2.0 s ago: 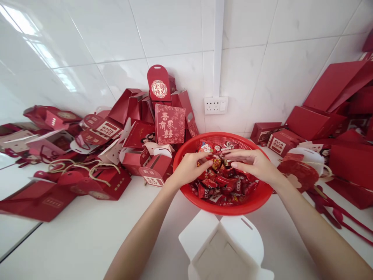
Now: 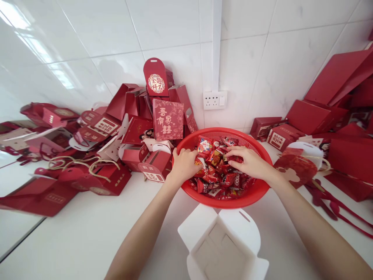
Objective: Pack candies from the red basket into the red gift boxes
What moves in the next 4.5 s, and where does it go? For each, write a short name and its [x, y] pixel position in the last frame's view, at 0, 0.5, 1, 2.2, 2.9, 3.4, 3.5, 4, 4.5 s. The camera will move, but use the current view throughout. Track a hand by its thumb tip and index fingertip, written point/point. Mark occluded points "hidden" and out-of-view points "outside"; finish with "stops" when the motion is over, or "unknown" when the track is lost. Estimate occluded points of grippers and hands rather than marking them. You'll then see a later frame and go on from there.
red, yellow and white candy packet: [200, 165] [200, 162] [210, 150] [237, 151] [236, 169] stops
red and cream patterned snack packet: hidden hidden hidden [213, 158] [217, 152] [226, 143] [227, 143] [234, 149] [247, 145]
left hand: [200, 164]/[198, 158] [199, 162]/[202, 154] [212, 149]/[208, 137] [215, 161]/[205, 161] [208, 151]/[215, 151] [217, 152]/[220, 147] [224, 153]/[220, 157] [232, 161]/[222, 165] [213, 155]/[207, 157]
right hand: [229, 161]/[223, 160] [228, 161]/[222, 160] [226, 154]/[222, 138] [240, 145]/[240, 141] [231, 148]/[231, 144] [227, 157]/[227, 141] [226, 157]/[227, 142] [230, 146]/[225, 145] [244, 135]/[241, 134]

